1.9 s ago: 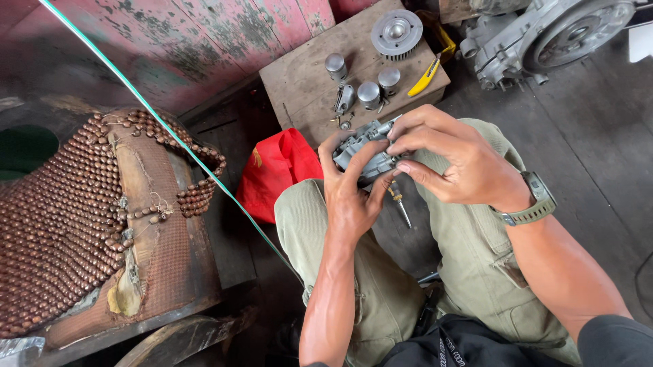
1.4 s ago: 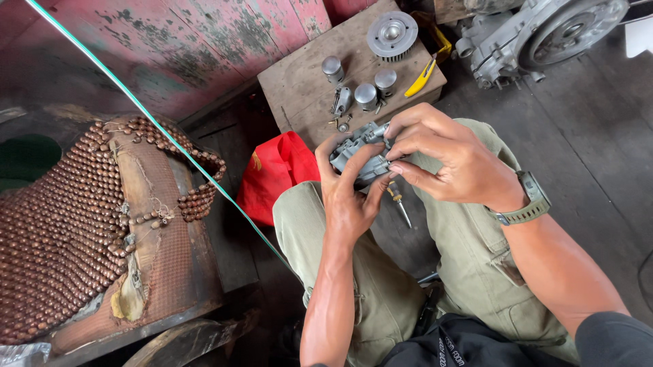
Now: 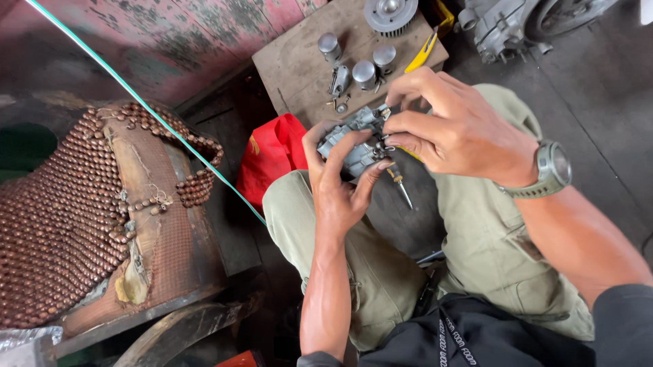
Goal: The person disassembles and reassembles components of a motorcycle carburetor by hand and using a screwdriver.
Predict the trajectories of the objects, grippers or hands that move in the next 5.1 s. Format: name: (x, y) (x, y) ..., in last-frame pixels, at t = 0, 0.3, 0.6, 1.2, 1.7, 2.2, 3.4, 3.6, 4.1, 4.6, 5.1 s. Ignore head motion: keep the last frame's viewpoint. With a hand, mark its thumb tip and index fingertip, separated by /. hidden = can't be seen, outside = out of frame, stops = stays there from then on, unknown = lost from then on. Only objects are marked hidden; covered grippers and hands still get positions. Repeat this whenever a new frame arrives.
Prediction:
grey metal carburetor: (355, 141) (338, 161) (332, 168) (316, 162) (329, 156) (340, 149) (361, 151) (363, 151) (368, 154) stops
yellow and grey screwdriver: (398, 181) (398, 181) (398, 181) (398, 181) (394, 186) (406, 86) (458, 92) (460, 93) (464, 100) (461, 107) (450, 103)
left hand: (384, 162)/(365, 133) (369, 182)/(347, 153) (364, 187)/(340, 160) (343, 177)/(314, 156) (355, 168)/(327, 148) (368, 158)/(340, 137) (384, 162)/(363, 139) (385, 164)/(365, 140) (388, 168)/(371, 141) (391, 169)/(375, 142) (393, 169)/(377, 141)
right hand: (390, 132)/(392, 128) (371, 157)/(383, 144) (365, 162)/(381, 152) (377, 94)/(390, 106) (390, 192)/(403, 187) (394, 97)/(391, 105) (434, 117)/(415, 110) (435, 119)/(417, 115) (436, 124)/(417, 124) (428, 132)/(420, 124) (415, 133)/(411, 123)

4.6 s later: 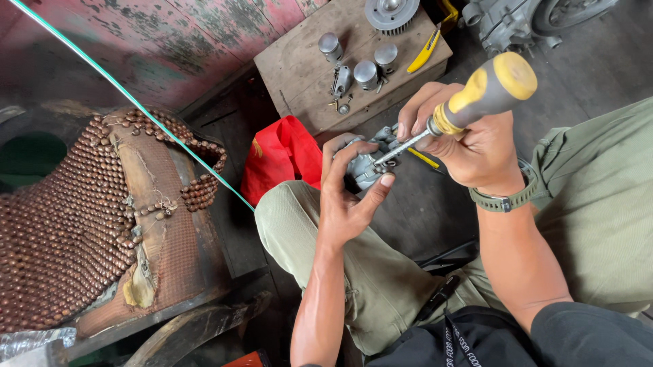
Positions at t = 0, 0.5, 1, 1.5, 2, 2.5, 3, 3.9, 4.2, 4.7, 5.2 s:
grey metal carburetor: (368, 163) (370, 162) (367, 160) (368, 158) (373, 162) (375, 161) (371, 159) (370, 161) (371, 160) (378, 158) (378, 151)
yellow and grey screwdriver: (456, 114) (444, 109) (452, 101) (454, 101) (436, 97) (412, 90) (408, 83) (395, 105) (396, 108) (398, 141) hidden
right hand: (424, 139)/(417, 130) (411, 140)/(408, 128) (410, 134)/(408, 124) (404, 136)/(409, 123) (390, 139)/(399, 133) (374, 130)/(385, 133) (378, 124)/(377, 127) (390, 126)/(360, 78) (385, 122)/(378, 109) (369, 129)/(379, 93) (393, 120)/(353, 46)

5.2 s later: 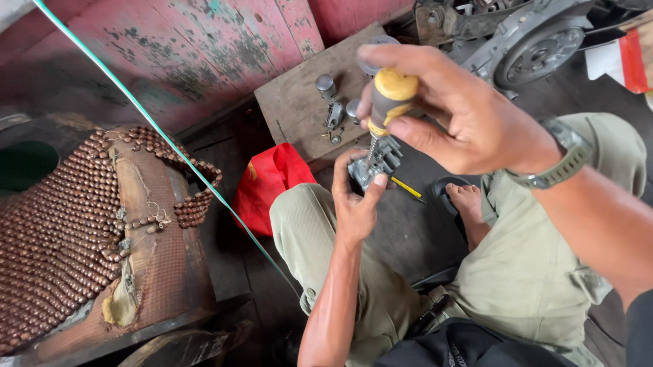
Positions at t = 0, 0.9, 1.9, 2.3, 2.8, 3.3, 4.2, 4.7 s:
grey metal carburetor: (373, 165) (387, 161) (375, 163) (372, 175) (377, 172) (380, 168) (382, 161) (383, 161)
yellow and grey screwdriver: (386, 112) (405, 98) (399, 112) (387, 127) (401, 133) (414, 132) (422, 143) (426, 145)
left hand: (383, 176)/(367, 156) (395, 168)/(381, 149) (387, 169)/(372, 151) (386, 182)/(370, 166) (389, 179)/(375, 161) (393, 175)/(379, 159) (396, 178)/(378, 159) (399, 177)/(379, 160)
right hand: (396, 123)/(370, 65) (417, 115)/(423, 65) (405, 135)/(415, 93) (392, 147)/(405, 113) (406, 150)/(423, 112) (423, 146)/(445, 107) (414, 161)/(434, 131) (409, 161)/(436, 132)

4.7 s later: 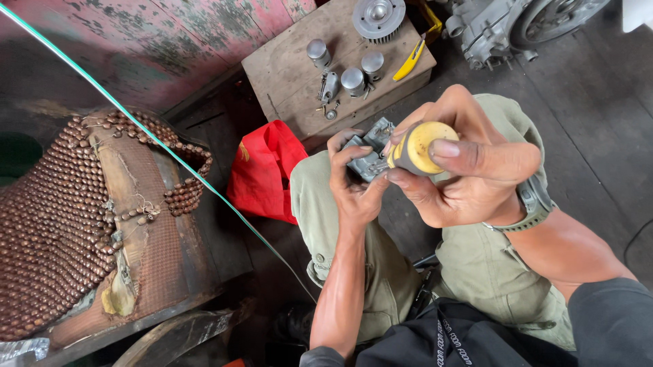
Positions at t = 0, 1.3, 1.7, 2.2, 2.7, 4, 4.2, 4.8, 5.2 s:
grey metal carburetor: (371, 154) (365, 150) (351, 151) stops
yellow and grey screwdriver: (413, 150) (414, 139) (445, 122) (429, 123) (423, 123) (411, 123) (407, 127) (409, 135) (417, 135)
left hand: (388, 173)/(366, 152) (382, 167)/(363, 150) (360, 174)/(343, 154) (364, 175)/(349, 156) (365, 176)/(349, 156) (359, 175)/(343, 156) (362, 176)/(346, 155) (376, 172)/(348, 156) (374, 174)/(348, 154)
right hand: (395, 164)/(424, 137) (393, 157)/(441, 103) (455, 122)/(528, 86) (428, 137)/(489, 96) (425, 133)/(485, 90) (385, 149)/(376, 107) (386, 150)/(375, 116) (392, 151)/(378, 121) (388, 146)/(371, 145)

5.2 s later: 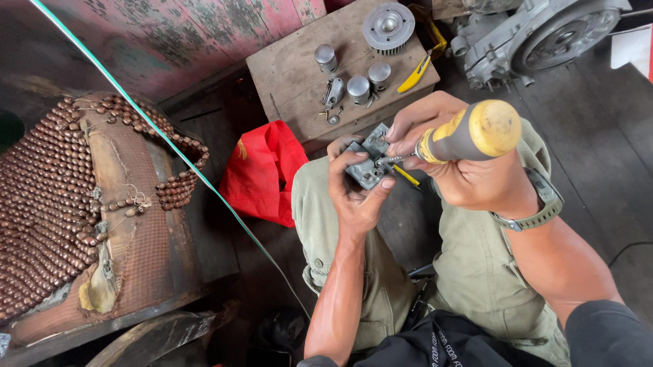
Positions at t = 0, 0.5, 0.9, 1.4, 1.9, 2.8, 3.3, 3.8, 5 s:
yellow and grey screwdriver: (444, 143) (441, 142) (441, 123) (434, 132) (432, 118) (437, 119) (435, 123) (446, 131) (431, 116)
right hand: (414, 152)/(395, 150) (404, 156)/(404, 148) (409, 149)/(407, 138) (400, 150)/(414, 150) (399, 152)/(400, 149) (401, 147)/(403, 143) (391, 153)/(399, 143) (398, 154)/(394, 145) (385, 151)/(406, 144)

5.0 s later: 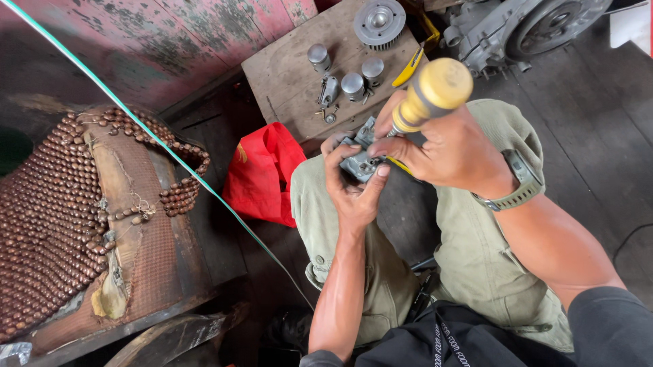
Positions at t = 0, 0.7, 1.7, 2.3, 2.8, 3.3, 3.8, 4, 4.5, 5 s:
yellow and grey screwdriver: (414, 109) (427, 110) (415, 101) (400, 93) (401, 101) (423, 97) (422, 102) (419, 103) (414, 109) (404, 105)
right hand: (371, 146)/(391, 138) (382, 137)/(382, 126) (379, 136)/(374, 126) (381, 129)/(377, 129) (369, 137)/(396, 131) (386, 126)/(383, 126) (386, 131)/(383, 134) (384, 134)/(382, 137) (381, 138)/(384, 141) (375, 140)/(381, 134)

